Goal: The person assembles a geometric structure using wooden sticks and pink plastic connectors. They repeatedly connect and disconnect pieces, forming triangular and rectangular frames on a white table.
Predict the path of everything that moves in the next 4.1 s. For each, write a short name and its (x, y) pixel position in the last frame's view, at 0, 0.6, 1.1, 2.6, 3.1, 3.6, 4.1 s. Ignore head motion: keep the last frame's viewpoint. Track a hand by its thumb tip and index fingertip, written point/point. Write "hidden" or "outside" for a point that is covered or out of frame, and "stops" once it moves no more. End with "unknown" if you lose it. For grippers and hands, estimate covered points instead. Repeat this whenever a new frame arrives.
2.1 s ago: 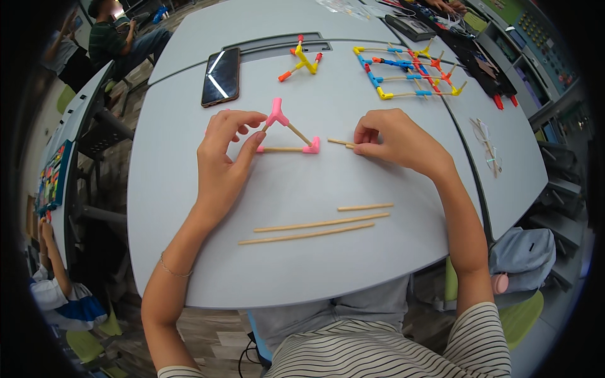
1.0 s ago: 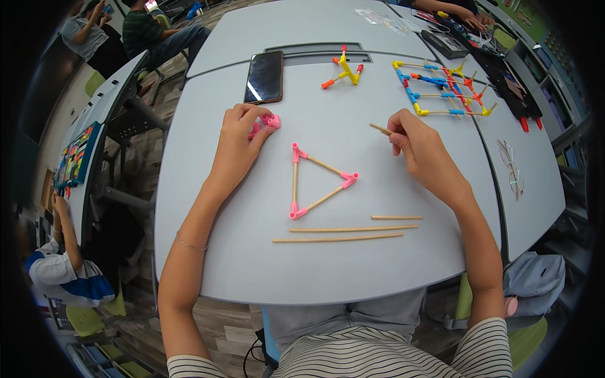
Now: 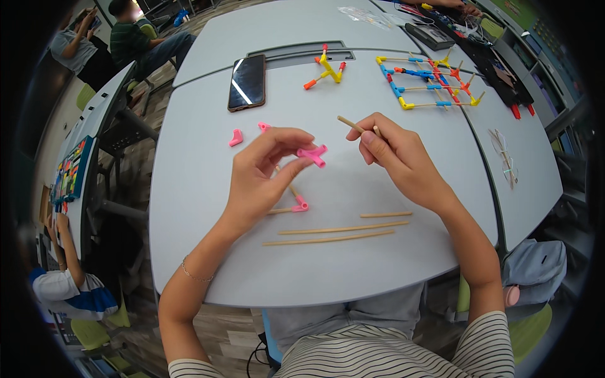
pink three-way connector: (313, 155) (332, 175) (335, 176) (315, 161) (321, 166) (323, 170) (330, 182)
short wooden stick: (353, 125) (343, 154) (351, 170) (337, 169) (344, 173) (352, 196) (350, 210)
short wooden stick: (377, 132) (363, 165) (368, 173) (353, 174) (367, 160) (341, 166) (343, 179)
left hand: (306, 161)/(307, 137) (325, 180)/(320, 168) (332, 187)/(329, 166) (311, 169)/(316, 158) (318, 170)/(324, 161) (317, 173)/(329, 165) (327, 186)/(336, 176)
right hand: (362, 137)/(354, 144) (333, 189)/(333, 170) (342, 180)/(342, 167) (343, 177)/(349, 175) (350, 162)/(344, 165) (350, 173)/(343, 159) (357, 182)/(350, 178)

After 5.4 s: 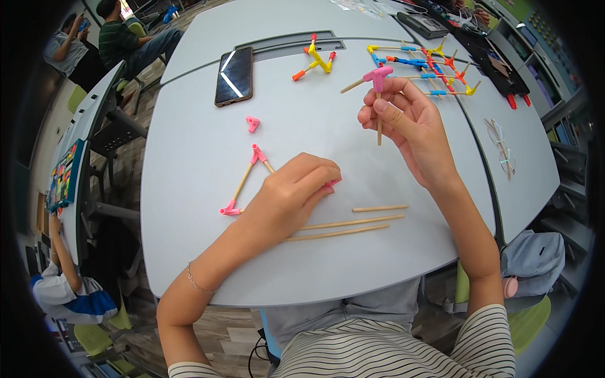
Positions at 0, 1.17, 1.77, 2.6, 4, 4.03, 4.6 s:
pink three-way connector: (378, 77) (362, 137) (352, 141) (347, 132) (318, 116) (319, 116) (330, 135)
pink three-way connector: (333, 182) (319, 178) (318, 174) (302, 171) hidden hidden hidden
pink three-way connector: (252, 124) (252, 124) (252, 124) (275, 123) (357, 152) stops
short wooden stick: (354, 86) (335, 164) (329, 163) (324, 155) (309, 135) (310, 135) (319, 151)
short wooden stick: (379, 119) hidden hidden (358, 149) (346, 136) (346, 136) (347, 145)
left hand: (325, 189)/(335, 175) (314, 182)/(313, 172) (316, 177)/(312, 168) (308, 174)/(299, 170) (345, 128)/(341, 130) (345, 129)/(341, 131) (351, 144)/(345, 148)
right hand: (377, 100)/(372, 92) (352, 146)/(354, 152) (337, 157)/(341, 154) (289, 125)/(282, 117) (360, 160)/(354, 147) stops

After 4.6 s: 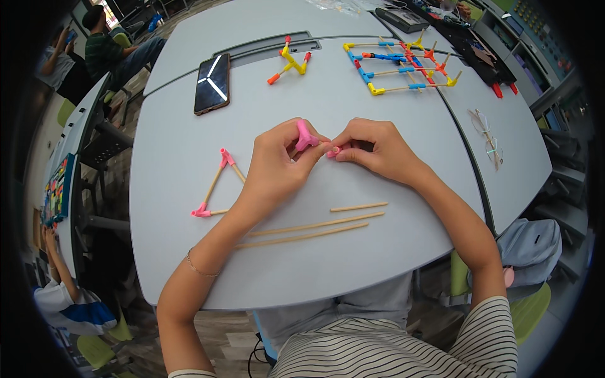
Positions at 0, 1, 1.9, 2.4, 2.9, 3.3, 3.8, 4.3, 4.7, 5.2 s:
pink three-way connector: (304, 136) (311, 159) (330, 108) (334, 95) (335, 89) (314, 72) (289, 91) (298, 92) (277, 84) (279, 87)
pink three-way connector: hidden hidden (302, 159) (311, 154) (311, 150) (302, 137) (285, 165) hidden hidden hidden
pink three-way connector: (333, 152) (334, 150) hidden hidden (377, 130) (365, 114) (364, 135) (381, 146) (378, 139) (368, 134)
short wooden stick: (294, 153) (289, 164) (314, 136) (320, 126) (320, 122) (304, 105) (283, 131) (286, 134) (268, 125) (271, 128)
short wooden stick: (323, 145) (328, 157) (348, 124) (356, 115) (359, 113) (343, 92) (329, 111) (341, 118) (322, 112) (323, 114)
short wooden stick: (359, 207) (350, 212) (330, 163) (337, 153) (332, 149) (338, 129) (334, 155) (344, 167) (328, 152) (328, 153)
left hand: (326, 144)/(320, 148) (287, 171)/(276, 164) (301, 166)/(299, 157) (308, 163)/(308, 156) (311, 155)/(309, 151) (307, 140)/(301, 141) (338, 163)/(333, 155) (337, 168)/(329, 176) (320, 156)/(314, 166) (326, 158)/(319, 167)
right hand: (337, 158)/(335, 147) (355, 213)/(358, 204) (336, 163)/(337, 158) (341, 154)/(340, 152) (339, 148)/(339, 145) (363, 124)/(358, 110) (363, 146)/(356, 143) (367, 160)/(381, 145) (373, 143)/(372, 139) (365, 138)/(359, 139)

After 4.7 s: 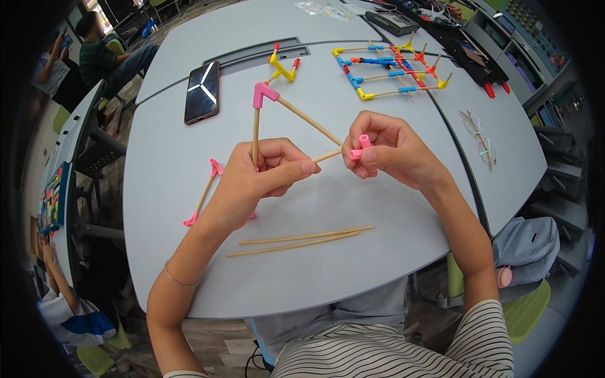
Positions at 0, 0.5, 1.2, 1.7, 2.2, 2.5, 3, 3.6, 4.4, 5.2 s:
pink three-way connector: (263, 94) (265, 96) (274, 102) (250, 151) (245, 165) (244, 166) (242, 168) (259, 136) (253, 137) (301, 88)
pink three-way connector: hidden hidden hidden hidden (299, 228) (299, 228) (295, 231) (289, 199) (273, 210) (292, 155)
pink three-way connector: (361, 147) (352, 143) (344, 147) (346, 163) (343, 163) (344, 162) (345, 166) (341, 149) (327, 163) (351, 127)
short wooden stick: (255, 135) (259, 138) (266, 143) hidden hidden hidden hidden hidden hidden (292, 121)
short wooden stick: (309, 121) (310, 123) (314, 126) (311, 172) (319, 170) (324, 169) (333, 168) (306, 142) (300, 151) (329, 105)
short wooden stick: (315, 161) (315, 162) (317, 166) (327, 193) (320, 201) (321, 202) (319, 203) (313, 179) (298, 192) (321, 144)
left hand: (307, 165)/(302, 174) (313, 166)/(307, 176) (321, 169)/(316, 165) (317, 176)/(328, 153) (303, 180)/(324, 156) (296, 178)/(324, 157) (296, 185)/(327, 161) (306, 157)/(298, 101) (295, 145)/(295, 148) (291, 150)/(292, 151)
right hand: (359, 150)/(359, 146) (352, 146)/(347, 147) (341, 152)/(338, 150) (337, 171)/(336, 169) (337, 173)/(333, 172) (339, 171)/(330, 170) (338, 175)/(332, 174) (335, 158)/(331, 152) (321, 168)/(320, 166) (346, 124)/(343, 130)

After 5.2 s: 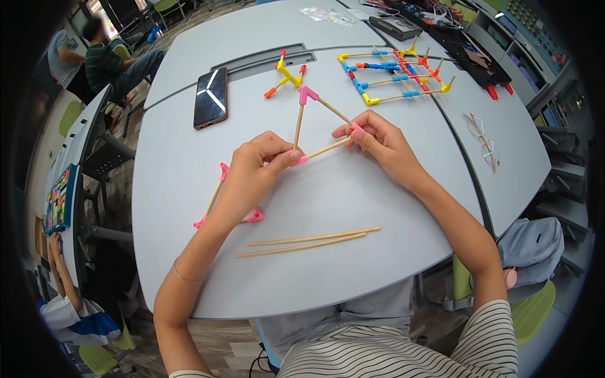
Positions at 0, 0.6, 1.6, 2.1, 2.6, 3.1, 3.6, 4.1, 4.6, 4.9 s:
triangle frame of sticks with pink corners: (227, 203) (227, 203) (235, 195) (250, 126) (275, 137) (278, 139) (271, 146) (241, 175) (244, 175) (235, 170)
pink three-way connector: (307, 94) (330, 91) (345, 125) (340, 121) (372, 119) (374, 116) (375, 110) (374, 111) (378, 111) (373, 116)
pink three-way connector: (300, 160) (295, 148) (310, 158) (307, 160) (364, 174) (372, 170) (369, 163) (370, 165) (373, 165) (370, 169)
pink three-way connector: (356, 131) (352, 142) hidden hidden (352, 121) (348, 120) stops
short wooden stick: (299, 127) (308, 120) (327, 146) (323, 144) (373, 149) (377, 144) (377, 138) (376, 139) (380, 139) (376, 144)
short wooden stick: (335, 111) (346, 117) (352, 128) (355, 134) (362, 118) (359, 118) (359, 113) (360, 113) (364, 113) (358, 116)
short wooden stick: (327, 148) (324, 148) (337, 155) (334, 154) (363, 147) (362, 143) (361, 139) (363, 139) (366, 139) (359, 145)
left hand: (298, 154)/(299, 155) (296, 150)/(298, 148) (225, 176)/(215, 174) (246, 122)/(238, 127) (274, 135)/(267, 146) (269, 146)/(250, 123) (277, 154)/(269, 120) (243, 159)/(242, 147) (247, 161)/(243, 149) (237, 154)/(236, 147)
right hand: (351, 129)/(349, 135) (344, 142)/(342, 146) (344, 143)/(339, 144) (347, 142)/(347, 132) (365, 123)/(355, 115) (356, 121)/(353, 109) (358, 115)/(353, 106) (357, 118)/(354, 108) (374, 115)/(364, 97) (371, 152)/(373, 143)

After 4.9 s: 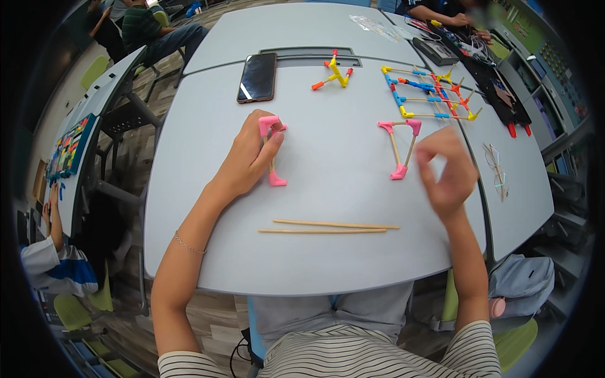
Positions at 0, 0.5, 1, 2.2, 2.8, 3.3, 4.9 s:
triangle frame of sticks with pink corners: (273, 148) (267, 147) (265, 145) (271, 147) (252, 145) (257, 147) (257, 147)
pink three-way connector: (414, 126) (414, 126) (414, 126) (414, 126) (414, 126) (409, 127) (399, 138)
pink three-way connector: (399, 173) (399, 173) (399, 173) (399, 173) (399, 173) (396, 174) (382, 187)
pink three-way connector: (386, 126) (386, 126) (386, 126) (386, 126) (386, 126) (384, 126) (374, 134)
short wooden stick: (410, 150) (410, 150) (410, 150) (410, 150) (407, 152) (405, 153) (395, 164)
short wooden stick: (400, 123) (400, 123) (400, 123) (400, 123) (400, 123) (395, 123) (386, 133)
short wooden stick: (394, 149) (394, 149) (394, 149) (394, 149) (393, 148) (393, 147) (382, 158)
long wooden stick: (337, 224) (332, 193) (333, 187) (336, 190) (321, 186) (324, 187) (320, 193)
left hand: (281, 133)/(279, 127) (270, 122)/(274, 127) (258, 114)/(271, 127) (277, 119)/(279, 128) (255, 115)/(259, 119) (311, 185)/(312, 169) (345, 242)/(343, 228)
right hand: (407, 155)/(412, 147) (317, 195)/(321, 190) (320, 187)/(323, 181) (296, 194)/(298, 190) (368, 149)/(373, 142) (397, 171)/(401, 163) (384, 189)/(387, 185)

